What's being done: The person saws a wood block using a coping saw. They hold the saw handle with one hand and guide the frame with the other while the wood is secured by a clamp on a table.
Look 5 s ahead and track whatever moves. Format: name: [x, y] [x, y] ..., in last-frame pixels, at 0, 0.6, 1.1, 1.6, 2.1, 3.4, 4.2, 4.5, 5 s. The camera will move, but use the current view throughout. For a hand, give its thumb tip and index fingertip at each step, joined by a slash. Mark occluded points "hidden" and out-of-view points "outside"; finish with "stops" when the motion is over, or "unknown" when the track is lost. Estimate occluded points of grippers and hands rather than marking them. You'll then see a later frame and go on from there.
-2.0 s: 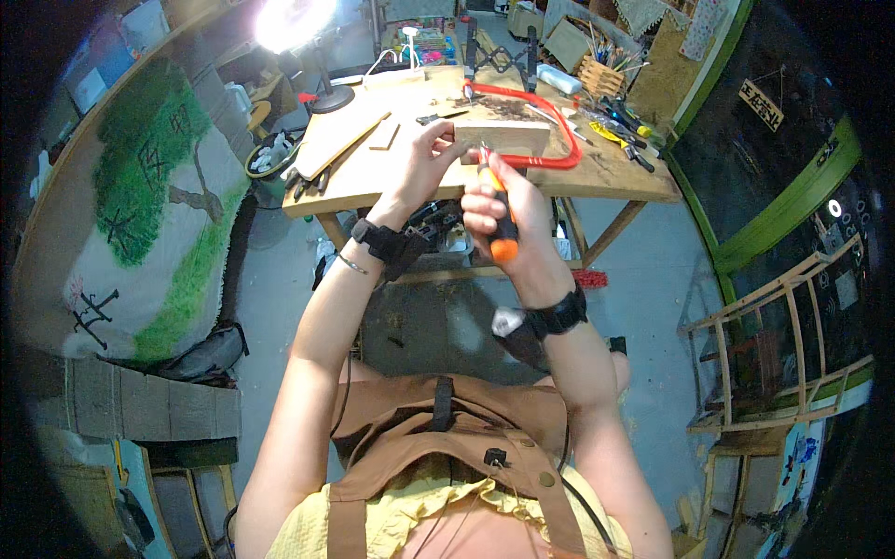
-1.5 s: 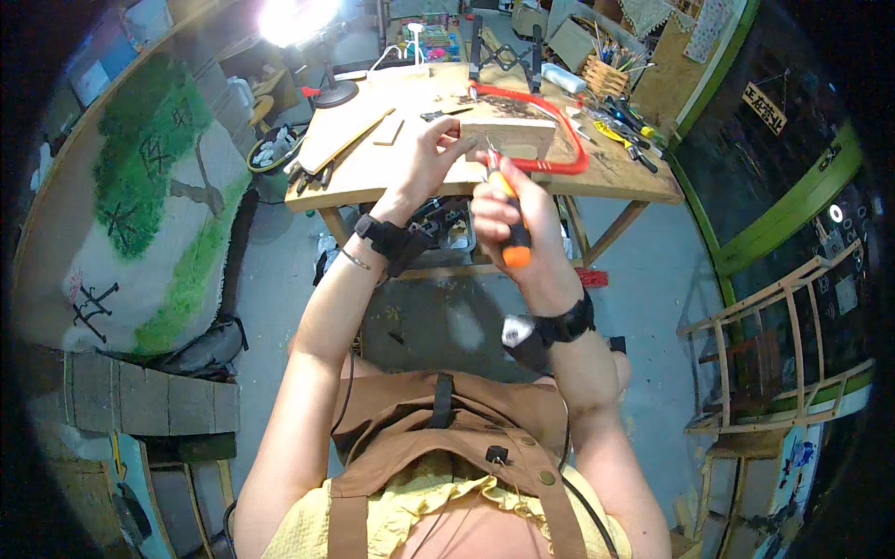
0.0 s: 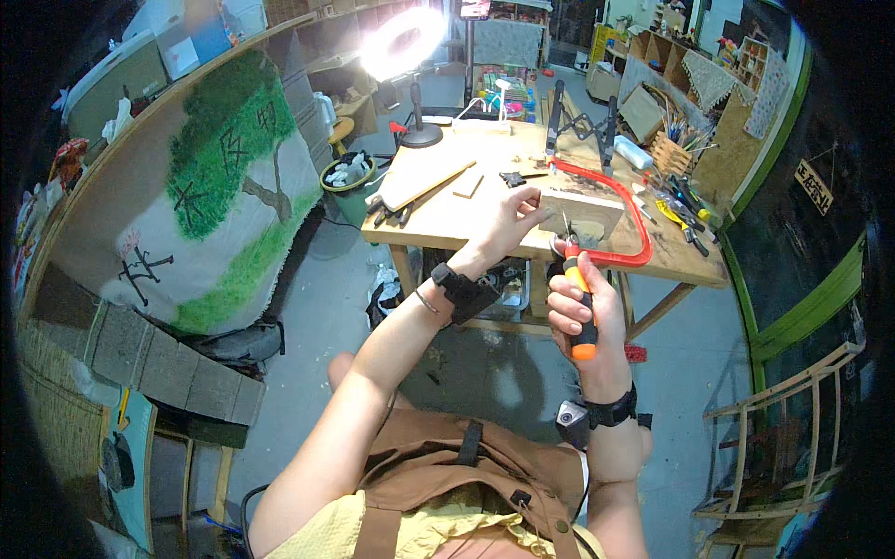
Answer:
red coping saw with orange and black handle: [604, 257] [597, 246] [603, 248] [601, 242] [606, 245] [601, 262] [602, 241] [602, 258] [603, 237]
right hand: [590, 253]/[568, 250] [582, 243]/[562, 237] [584, 241]/[555, 245] [583, 234]/[561, 239] [587, 237]/[567, 245] [585, 252]/[568, 262] [583, 228]/[564, 238] [584, 245]/[569, 254] [584, 224]/[569, 231]

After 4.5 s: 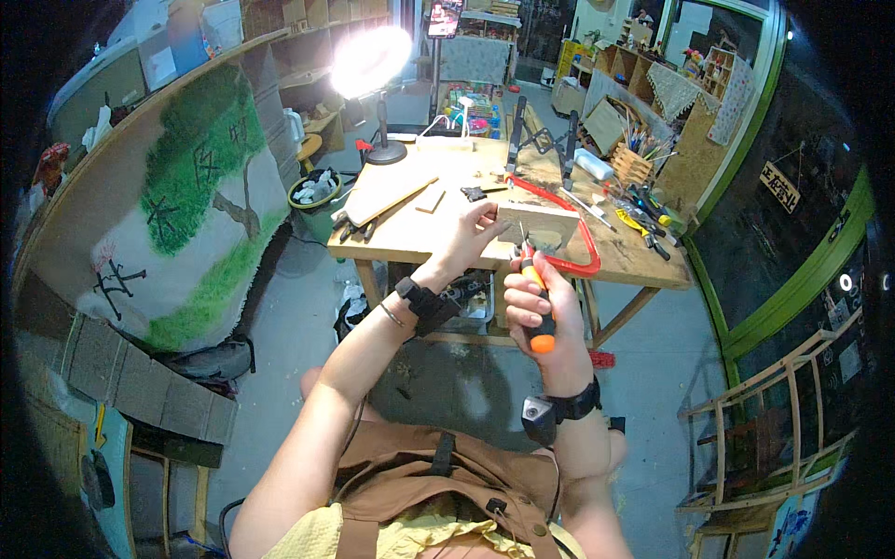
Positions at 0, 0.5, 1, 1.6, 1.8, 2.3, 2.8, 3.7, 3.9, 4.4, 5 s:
red coping saw with orange and black handle: [561, 266] [562, 246] [560, 261] [563, 264] [562, 243] [570, 262] [570, 254] [563, 244] [568, 265] [562, 245] [568, 272]
right hand: [543, 255]/[528, 264] [542, 235]/[528, 242] [539, 250]/[520, 261] [546, 262]/[530, 274] [536, 235]/[517, 248] [552, 264]/[533, 274] [548, 255]/[528, 268] [542, 239]/[524, 250] [549, 264]/[531, 277] [546, 238]/[527, 250] [560, 275]/[537, 282]

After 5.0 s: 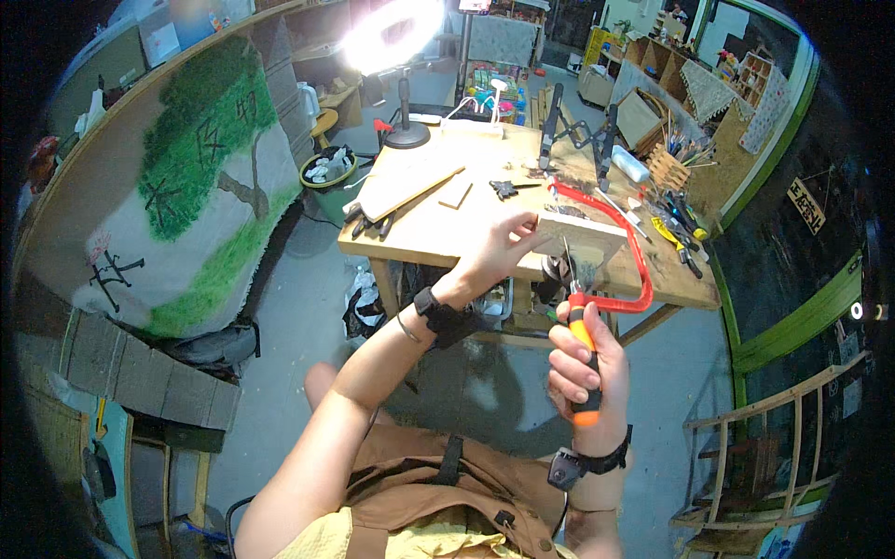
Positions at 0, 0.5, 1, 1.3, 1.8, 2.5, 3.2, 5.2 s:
red coping saw with orange and black handle: [610, 303] [602, 281] [595, 264] [595, 266] [594, 264] [591, 265] [595, 270] [612, 252]
left hand: [544, 240]/[537, 221] [543, 253]/[540, 242] [541, 261]/[546, 239] [541, 260]/[547, 239] [540, 258]/[546, 240] [539, 256]/[545, 238] [542, 254]/[545, 237] [585, 247]/[574, 267]
right hand: [600, 303]/[576, 312] [597, 292]/[569, 292] [595, 280]/[564, 284] [596, 283]/[565, 287] [594, 278]/[566, 285] [593, 279]/[564, 282] [596, 282]/[566, 287] [576, 255]/[562, 268]

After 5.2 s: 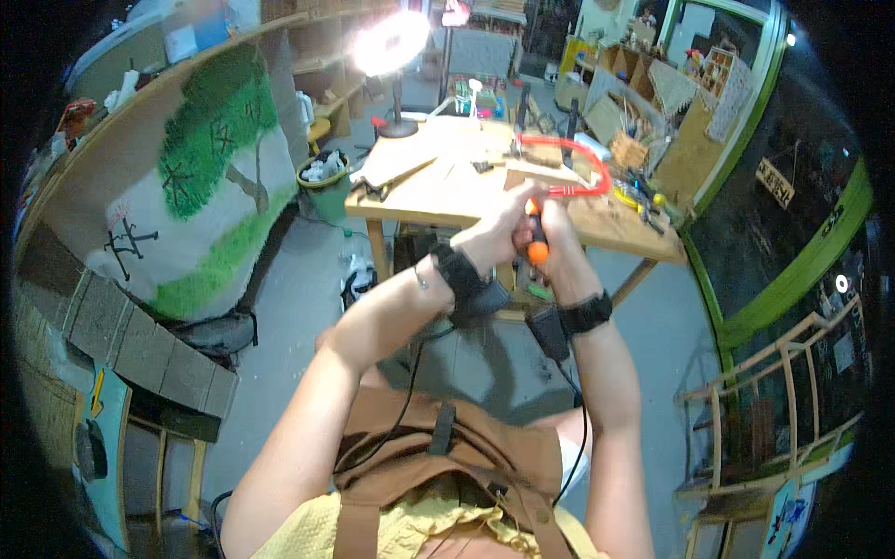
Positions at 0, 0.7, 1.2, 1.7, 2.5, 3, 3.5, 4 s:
red coping saw with orange and black handle: [565, 191] [562, 196] [564, 200] [562, 207] [567, 219] [565, 206] stops
left hand: [542, 187]/[536, 204] [540, 194]/[533, 207] [540, 194]/[534, 212] [540, 205]/[529, 225] [547, 213]/[538, 233] [544, 203]/[533, 221] stops
right hand: [538, 199]/[527, 207] [534, 202]/[523, 212] [535, 201]/[525, 216] [533, 208]/[522, 224] [540, 217]/[529, 236] [539, 209]/[526, 227] stops

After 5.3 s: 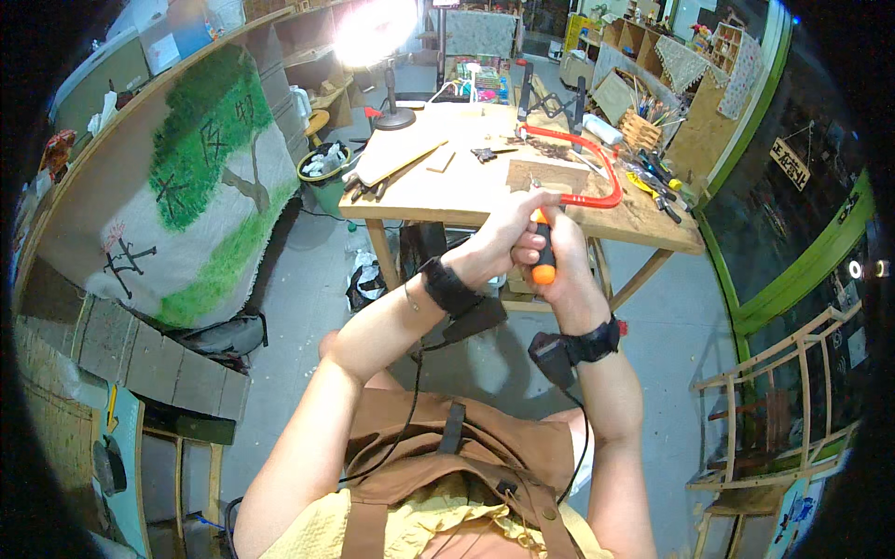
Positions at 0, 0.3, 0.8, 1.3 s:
left hand: [554, 196]/[544, 217] [554, 189]/[543, 212] [507, 208]/[492, 193] [532, 185]/[528, 167]

